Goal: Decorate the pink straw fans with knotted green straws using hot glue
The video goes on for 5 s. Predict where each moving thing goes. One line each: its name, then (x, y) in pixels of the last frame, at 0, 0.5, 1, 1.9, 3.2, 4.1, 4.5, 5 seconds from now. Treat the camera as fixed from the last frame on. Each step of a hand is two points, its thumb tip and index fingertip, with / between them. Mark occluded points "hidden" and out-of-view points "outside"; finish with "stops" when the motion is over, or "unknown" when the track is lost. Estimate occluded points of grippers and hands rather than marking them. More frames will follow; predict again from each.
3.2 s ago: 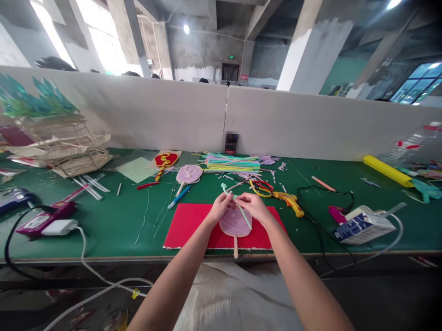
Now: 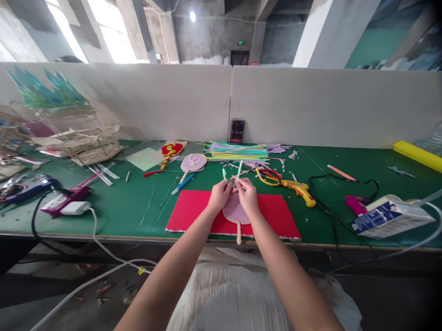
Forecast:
right hand: (238, 181)/(233, 176) (237, 181)/(233, 177) (238, 180)/(237, 175) (240, 187)/(237, 186) (240, 187)/(242, 186) (241, 187)/(238, 185) stops

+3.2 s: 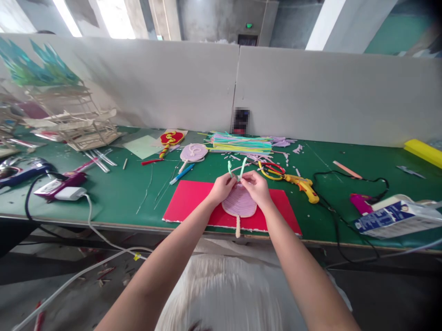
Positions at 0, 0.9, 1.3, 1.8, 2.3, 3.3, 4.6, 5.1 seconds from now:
right hand: (241, 179)/(242, 178) (241, 179)/(238, 177) (239, 182)/(237, 176) (239, 181)/(238, 176) (240, 181)/(236, 179) (239, 181)/(233, 179) (243, 179)/(237, 176) (242, 178)/(238, 175)

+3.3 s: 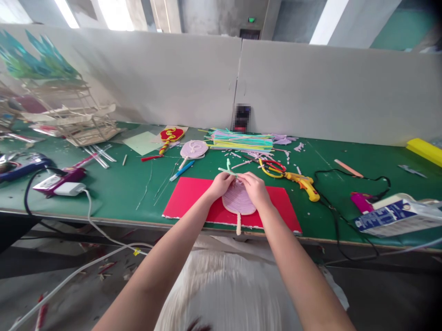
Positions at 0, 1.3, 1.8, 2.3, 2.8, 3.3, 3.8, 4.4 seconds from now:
right hand: (240, 179)/(234, 177) (244, 176)/(237, 174) (243, 175)/(238, 173) (242, 176)/(239, 177) (242, 176)/(240, 178) (242, 176)/(241, 177) (242, 177)/(241, 176) (244, 173)/(244, 182)

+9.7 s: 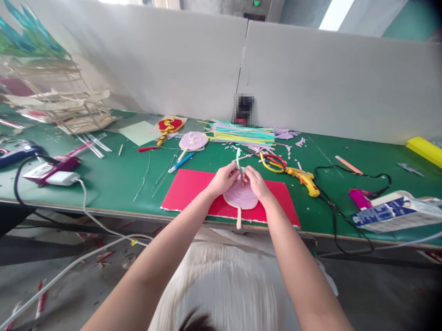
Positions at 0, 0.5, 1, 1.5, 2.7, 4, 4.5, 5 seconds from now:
light green straw: (239, 165) (239, 166) (241, 165) (243, 164) (250, 163) (241, 159) (241, 157) (242, 162)
left hand: (239, 172)/(237, 176) (239, 172)/(238, 175) (242, 174)/(240, 177) (239, 173)/(240, 173) (238, 172)/(239, 170) (234, 159)/(232, 162) (243, 166)/(240, 167) (238, 163)/(238, 165)
right hand: (245, 166)/(246, 177) (245, 166)/(246, 177) (246, 166)/(248, 175) (242, 170)/(246, 178) (249, 165)/(251, 174) (254, 164)/(248, 173) (252, 161)/(252, 163) (241, 167)/(242, 169)

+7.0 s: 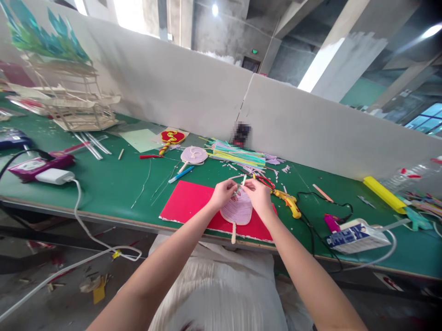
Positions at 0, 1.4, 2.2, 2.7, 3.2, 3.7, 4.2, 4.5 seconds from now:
light green straw: (242, 185) (241, 194) (242, 196) (241, 196) (241, 197) (242, 199) (240, 196) (240, 195)
left hand: (239, 185)/(237, 190) (246, 192)/(243, 194) (246, 195)/(244, 195) (246, 197)/(241, 194) (244, 198)/(241, 196) (245, 202)/(243, 200) (245, 192)/(240, 194) (245, 191)/(239, 193)
right hand: (242, 185)/(242, 185) (247, 192)/(241, 192) (247, 192)/(247, 192) (246, 192)/(246, 192) (245, 193)/(246, 194) (247, 195)/(246, 197) (246, 189)/(246, 194) (244, 189)/(247, 196)

